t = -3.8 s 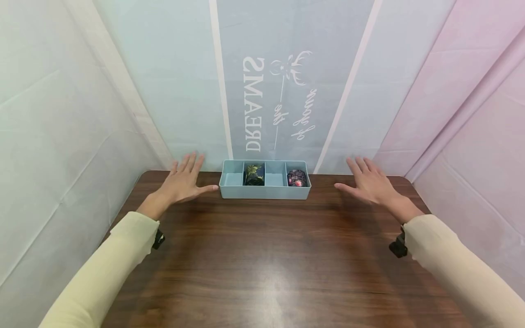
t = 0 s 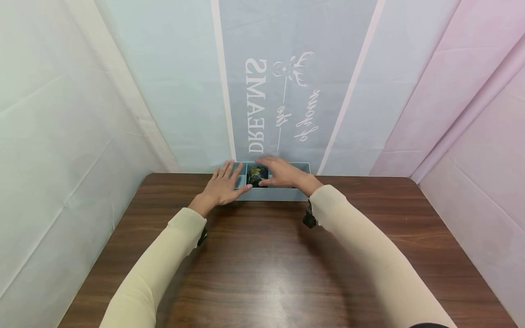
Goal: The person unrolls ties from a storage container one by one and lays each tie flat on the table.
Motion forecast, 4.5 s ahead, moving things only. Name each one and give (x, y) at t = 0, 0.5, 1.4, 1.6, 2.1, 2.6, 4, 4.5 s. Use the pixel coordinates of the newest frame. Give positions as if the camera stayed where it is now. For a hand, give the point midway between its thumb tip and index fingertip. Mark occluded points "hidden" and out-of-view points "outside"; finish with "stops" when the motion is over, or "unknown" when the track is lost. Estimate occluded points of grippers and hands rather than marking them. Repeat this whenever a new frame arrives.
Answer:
navy tie with green floral pattern: (258, 176) (257, 176) (256, 176) (256, 176) (256, 175) (257, 173) (265, 173) (266, 185)
right hand: (260, 172) (258, 175) (258, 174) (258, 173) (259, 170) (259, 168) (268, 166) (269, 179)

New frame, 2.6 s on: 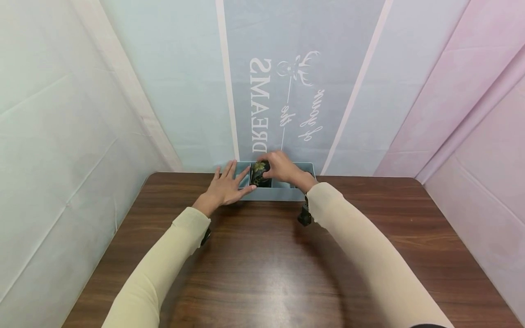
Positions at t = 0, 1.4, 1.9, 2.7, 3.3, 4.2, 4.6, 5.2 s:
navy tie with green floral pattern: (260, 173) (268, 173) (270, 186) (271, 202) (272, 211) (270, 214) stops
right hand: (263, 168) (272, 166) (273, 179) (274, 196) (276, 205) (275, 208) stops

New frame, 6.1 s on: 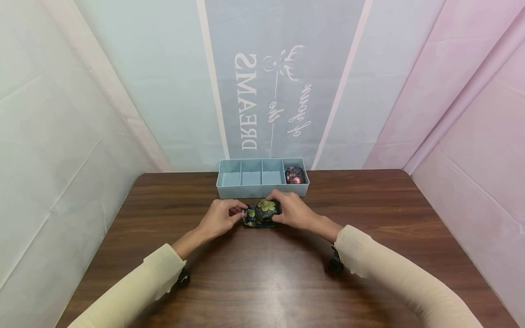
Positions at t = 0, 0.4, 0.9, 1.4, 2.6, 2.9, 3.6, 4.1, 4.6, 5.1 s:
navy tie with green floral pattern: (262, 213) (263, 213) (264, 213) (269, 213) (273, 216) (278, 217) (285, 217) stops
left hand: (249, 214) (250, 214) (256, 216) (257, 221) (253, 221) (253, 221) (275, 220) (277, 221) (272, 222) (267, 222)
right hand: (272, 210) (273, 210) (273, 210) (276, 210) (292, 212) (301, 212) stops

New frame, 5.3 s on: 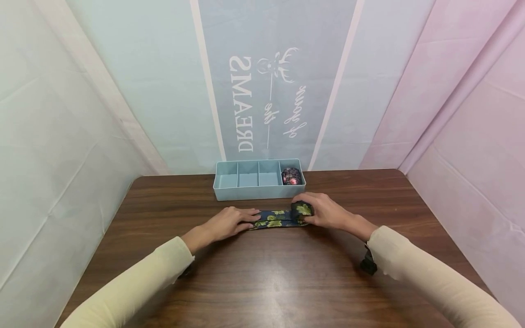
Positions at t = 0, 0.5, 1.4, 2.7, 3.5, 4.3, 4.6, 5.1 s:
navy tie with green floral pattern: (279, 218) (277, 218) (279, 218) (286, 217) (276, 218) (269, 218) (265, 218) (275, 218)
left hand: (260, 223) (251, 223) (251, 223) (282, 222) (269, 223) (259, 223) (256, 223) (272, 218)
right hand: (301, 211) (310, 213) (316, 215) (311, 212) (316, 213) (327, 214) stops

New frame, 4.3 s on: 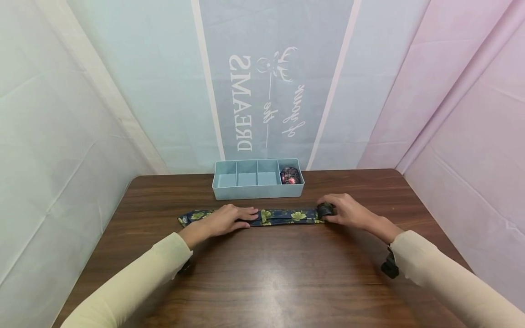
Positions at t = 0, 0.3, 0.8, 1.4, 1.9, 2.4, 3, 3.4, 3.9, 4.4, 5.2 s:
navy tie with green floral pattern: (267, 217) (264, 217) (274, 216) (286, 217) (281, 218) (278, 218) (274, 217) (270, 218) (264, 218) (281, 217) (293, 217)
left hand: (258, 222) (255, 222) (271, 217) (284, 220) (279, 222) (274, 222) (269, 222) (264, 222) (257, 223) (279, 222) (291, 224)
right hand: (325, 212) (327, 213) (327, 212) (326, 212) (324, 213) (327, 214) (335, 213) stops

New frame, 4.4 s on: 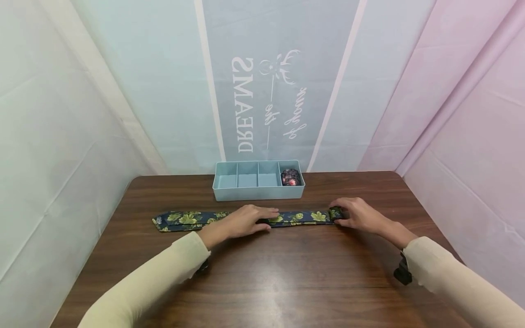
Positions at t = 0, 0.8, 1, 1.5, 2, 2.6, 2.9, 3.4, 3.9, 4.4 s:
navy tie with green floral pattern: (281, 219) (294, 218) (291, 218) (282, 218) (277, 217) (275, 216) (289, 215) (294, 215) stops
left hand: (280, 224) (292, 226) (289, 226) (278, 225) (272, 224) (273, 224) (287, 220) (293, 220) stops
right hand: (338, 216) (337, 215) (337, 215) (338, 215) (342, 214) (343, 214) (343, 213) (344, 214) (347, 213) (350, 213)

